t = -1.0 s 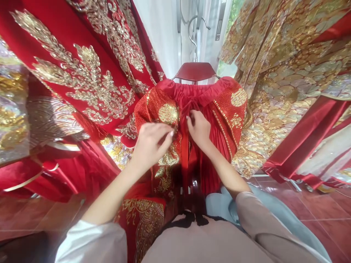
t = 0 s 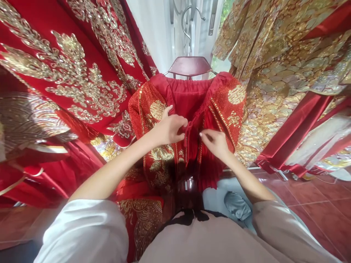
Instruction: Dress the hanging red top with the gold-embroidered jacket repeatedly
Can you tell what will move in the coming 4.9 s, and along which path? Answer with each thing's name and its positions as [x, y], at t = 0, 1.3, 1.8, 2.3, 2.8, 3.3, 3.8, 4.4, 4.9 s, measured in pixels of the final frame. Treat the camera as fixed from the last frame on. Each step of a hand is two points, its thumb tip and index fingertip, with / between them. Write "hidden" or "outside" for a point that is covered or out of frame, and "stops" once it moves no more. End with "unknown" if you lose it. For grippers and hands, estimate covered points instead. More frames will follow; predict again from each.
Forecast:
red pleated drawstring garment with gold panels: [188, 135] [188, 136] [190, 134] [194, 169] [185, 168] [184, 150] [176, 130] [191, 142] hidden
left hand: [184, 135]/[183, 133] [163, 110]/[163, 105] [115, 84]/[118, 81] [162, 152]/[160, 151] [150, 135]/[149, 137] [138, 107]/[133, 115] [105, 6]/[100, 20] [228, 68]/[227, 66] [222, 67]/[218, 75]
right hand: [199, 135]/[198, 138] [224, 105]/[222, 103] [265, 76]/[267, 83] [239, 139]/[237, 135] [235, 104]/[222, 116] [246, 83]/[241, 95] [244, 88]/[238, 98] [248, 91]/[247, 98] unknown

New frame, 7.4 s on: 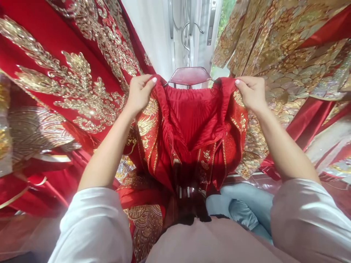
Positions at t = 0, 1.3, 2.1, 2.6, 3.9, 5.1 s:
red pleated drawstring garment with gold panels: [189, 139] [192, 133] [190, 134] [190, 131] stops
left hand: [160, 77]/[153, 92] [169, 81]/[159, 86] [184, 163]/[185, 161] [188, 172]/[189, 179] unknown
right hand: [235, 81]/[229, 90] [220, 80]/[219, 84] [187, 154]/[186, 157] [187, 165]/[187, 173] [191, 147]/[188, 150] [191, 145]/[191, 152]

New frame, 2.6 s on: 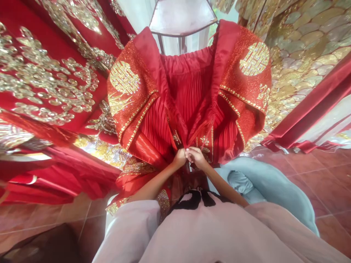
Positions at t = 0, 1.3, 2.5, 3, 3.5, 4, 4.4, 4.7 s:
right hand: [187, 148]/[188, 156] [190, 130]/[187, 133] [190, 126]/[190, 134] [189, 121]/[186, 130] [192, 144]/[194, 153] [198, 146]/[195, 148] [192, 128]/[195, 119] [195, 134]/[196, 128]

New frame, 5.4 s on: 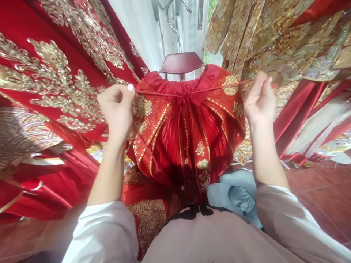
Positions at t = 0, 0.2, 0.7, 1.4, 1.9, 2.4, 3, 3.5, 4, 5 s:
left hand: [133, 84]/[133, 98] [149, 79]/[149, 101] [162, 101]/[156, 104] [145, 102]/[144, 104] [189, 87]/[179, 102] [183, 102]/[182, 106] [171, 97]/[170, 100] [158, 82]/[154, 84] [137, 84]/[141, 102] [137, 86]/[133, 100]
right hand: [254, 78]/[242, 76] [230, 76]/[229, 61] [211, 104]/[213, 99] [204, 118]/[199, 118] [193, 92]/[186, 90] [187, 101]/[186, 104] [199, 83]/[201, 89] [229, 79]/[226, 79] [246, 68]/[255, 81] [230, 79]/[223, 84]

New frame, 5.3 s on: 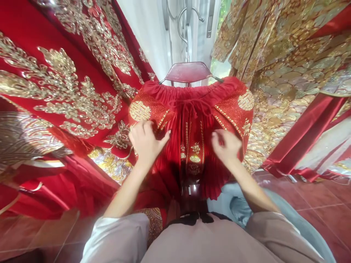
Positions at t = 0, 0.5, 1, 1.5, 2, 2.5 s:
red pleated drawstring garment with gold panels: [191, 133] [191, 131] [191, 132] [191, 130] [194, 124] [196, 123]
red gold-embroidered jacket: [151, 218] [151, 218] [151, 218] [151, 218] [151, 218] [135, 232]
left hand: [165, 128]/[151, 123] [187, 140]/[179, 132] [181, 134]/[174, 141] [174, 131]/[178, 135] [161, 176]/[165, 174] [128, 220]/[127, 206]
right hand: [216, 131]/[215, 130] [199, 139]/[195, 139] [205, 138]/[204, 137] [189, 140]/[187, 145] [194, 163]/[194, 167] [147, 199]/[139, 193]

